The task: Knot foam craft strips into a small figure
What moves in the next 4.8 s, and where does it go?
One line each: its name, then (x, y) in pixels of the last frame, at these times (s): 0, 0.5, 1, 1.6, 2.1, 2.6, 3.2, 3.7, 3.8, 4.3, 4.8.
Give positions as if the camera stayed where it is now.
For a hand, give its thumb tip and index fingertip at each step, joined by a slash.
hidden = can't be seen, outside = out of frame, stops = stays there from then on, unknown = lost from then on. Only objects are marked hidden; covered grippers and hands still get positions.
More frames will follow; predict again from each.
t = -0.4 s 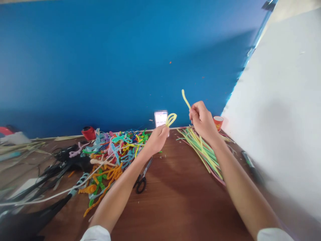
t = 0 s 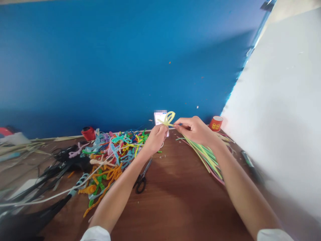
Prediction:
looped yellow craft strip bundle: (168, 120) (169, 122) (181, 138) (183, 141) (180, 136) (177, 131) (182, 139) (180, 137) (178, 135) (175, 125) (179, 135)
yellow craft strip: (173, 126) (172, 130) (179, 133) (180, 135) (180, 131) (180, 133) (179, 135) (177, 132) (176, 130) (174, 131) (176, 137)
left hand: (166, 128)/(162, 135) (165, 119)/(160, 133) (180, 136)/(167, 146) (179, 137)/(167, 146) (180, 135)/(168, 146) (172, 130)/(167, 138) (179, 131)/(169, 145) (180, 135)/(174, 146) (180, 132)/(175, 142) (175, 128)/(172, 135) (173, 135)/(171, 147)
right hand: (174, 127)/(175, 132) (174, 135)/(172, 138) (177, 134)/(177, 138) (176, 134)/(178, 137) (179, 131)/(181, 135) (180, 135)/(178, 136) (181, 134)/(185, 139) (177, 131)/(180, 137) (177, 130)/(180, 137) (177, 133)/(179, 138) (180, 140)/(185, 145)

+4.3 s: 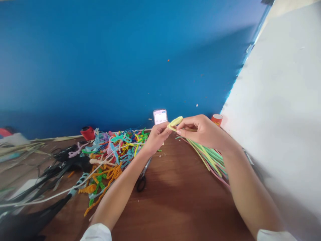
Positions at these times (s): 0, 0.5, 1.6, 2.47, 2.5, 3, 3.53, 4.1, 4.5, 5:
looped yellow craft strip bundle: (175, 123) (179, 133) (180, 131) (176, 120) (176, 120) (179, 121) (177, 118) (179, 129) (176, 126) (183, 145)
yellow craft strip: (174, 129) (176, 136) (177, 130) (175, 125) (175, 125) (176, 125) (175, 123) (174, 134) (178, 129) (180, 136)
left hand: (175, 127)/(172, 134) (173, 133)/(171, 145) (180, 130)/(175, 138) (173, 125)/(172, 132) (173, 125)/(172, 132) (176, 128)/(173, 131) (175, 124)/(176, 129) (172, 126)/(167, 136) (172, 125)/(168, 131) (182, 141)/(174, 143)
right hand: (176, 131)/(179, 136) (179, 138)/(184, 143) (179, 130)/(181, 137) (177, 128)/(176, 131) (177, 128)/(176, 132) (178, 127)/(178, 136) (180, 126)/(183, 135) (179, 136)/(182, 144) (180, 131)/(188, 137) (180, 134)/(183, 138)

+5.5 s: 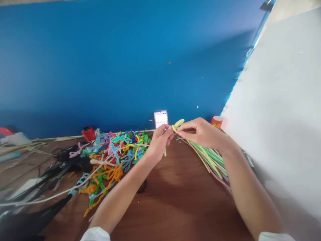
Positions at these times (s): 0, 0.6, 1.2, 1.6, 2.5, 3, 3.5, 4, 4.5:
looped yellow craft strip bundle: (177, 125) (183, 142) (178, 132) (179, 125) (179, 125) (181, 141) (181, 131) (178, 131) (185, 148)
yellow craft strip: (175, 130) (179, 138) (177, 130) (176, 130) (176, 134) (177, 136) (178, 136) (175, 137) (180, 143)
left hand: (176, 126)/(172, 133) (180, 139)/(174, 144) (174, 133)/(173, 138) (174, 127)/(171, 135) (175, 127)/(171, 137) (177, 142)/(172, 149) (178, 134)/(173, 143) (173, 137)/(169, 143) (179, 149)/(175, 155)
right hand: (179, 133)/(181, 141) (179, 136)/(183, 138) (179, 128)/(180, 135) (178, 135)/(180, 139) (180, 140)/(184, 145) (177, 134)/(179, 139) (182, 141)/(185, 145) (178, 139)/(185, 148) (179, 140)/(184, 144)

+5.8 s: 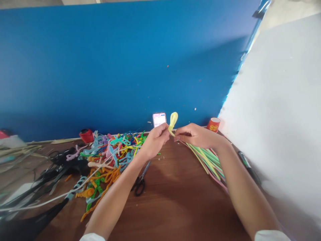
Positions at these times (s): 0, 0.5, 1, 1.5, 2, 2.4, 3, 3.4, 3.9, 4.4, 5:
looped yellow craft strip bundle: (173, 122) (180, 143) (183, 132) (173, 142) (178, 124) (186, 151) (177, 136) (172, 120) (171, 119) (182, 129) (183, 134)
yellow craft strip: (172, 133) (176, 141) (178, 137) (172, 141) (174, 130) (179, 149) (172, 134) (168, 125) (168, 124) (175, 131) (176, 134)
left hand: (171, 130)/(169, 137) (172, 146)/(169, 152) (178, 138)/(173, 147) (169, 145)/(166, 152) (173, 131)/(169, 139) (178, 152)/(170, 159) (169, 136)/(170, 144) (170, 125)/(169, 132) (169, 124)/(165, 133) (176, 131)/(170, 138) (178, 133)/(172, 141)
right hand: (176, 138)/(176, 144) (178, 138)/(182, 143) (178, 143)/(180, 147) (177, 140)/(180, 146) (174, 138)/(179, 142) (179, 146)/(179, 150) (175, 135)/(177, 139) (172, 128)/(170, 134) (171, 129)/(171, 133) (172, 136)/(175, 130) (178, 135)/(174, 137)

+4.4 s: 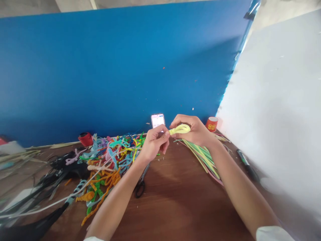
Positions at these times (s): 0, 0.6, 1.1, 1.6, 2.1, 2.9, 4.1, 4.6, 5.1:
looped yellow craft strip bundle: (179, 130) (179, 134) (182, 133) (177, 134) (168, 133) (166, 134) (164, 136) (166, 134) (166, 128)
yellow craft strip: (172, 132) (173, 135) (176, 134) (174, 135) (168, 132) (168, 131) (164, 135) hidden hidden
yellow craft strip: hidden hidden hidden hidden hidden hidden (189, 139) (181, 128) (181, 128)
left hand: (172, 132)/(167, 138) (174, 133)/(169, 142) (176, 135)/(174, 145) (176, 134)/(173, 142) (169, 132)/(169, 137) (170, 132)/(168, 139) (166, 136)/(169, 133) (167, 128)/(168, 137) (166, 127)/(163, 137)
right hand: (169, 137)/(172, 131) (175, 136)/(171, 137) (177, 137)/(175, 138) (175, 136)/(167, 132) (177, 130)/(173, 124) (181, 131)/(179, 132) (181, 144)/(182, 140) (182, 134)/(180, 133) (170, 128)/(171, 132)

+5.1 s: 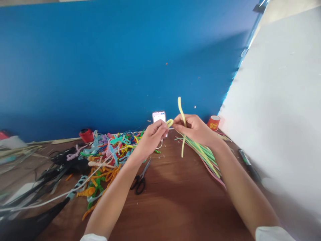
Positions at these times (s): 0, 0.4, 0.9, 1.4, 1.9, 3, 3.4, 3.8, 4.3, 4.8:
looped yellow craft strip bundle: (169, 125) (170, 125) (170, 126) (168, 127) (167, 125) (161, 118) (163, 118) (169, 120) (167, 120) (166, 134)
yellow craft strip: (185, 125) (185, 125) (183, 124) (183, 125) (183, 126) (174, 122) (174, 122) (174, 123) (172, 123) (176, 128)
left hand: (169, 124)/(165, 134) (170, 125)/(170, 130) (168, 124)/(167, 128) (169, 123)/(168, 129) (166, 122)/(167, 128) (161, 119)/(160, 121) (159, 120)/(161, 120) (166, 122)/(166, 121) (163, 118)/(163, 121) (172, 127)/(170, 134)
right hand: (172, 125)/(173, 129) (171, 126)/(173, 129) (172, 127)/(177, 130) (170, 124)/(170, 126) (171, 123)/(171, 120) (175, 125)/(184, 134) (178, 126)/(183, 136) (174, 126)/(181, 135) (173, 125)/(182, 134) (176, 129)/(183, 134)

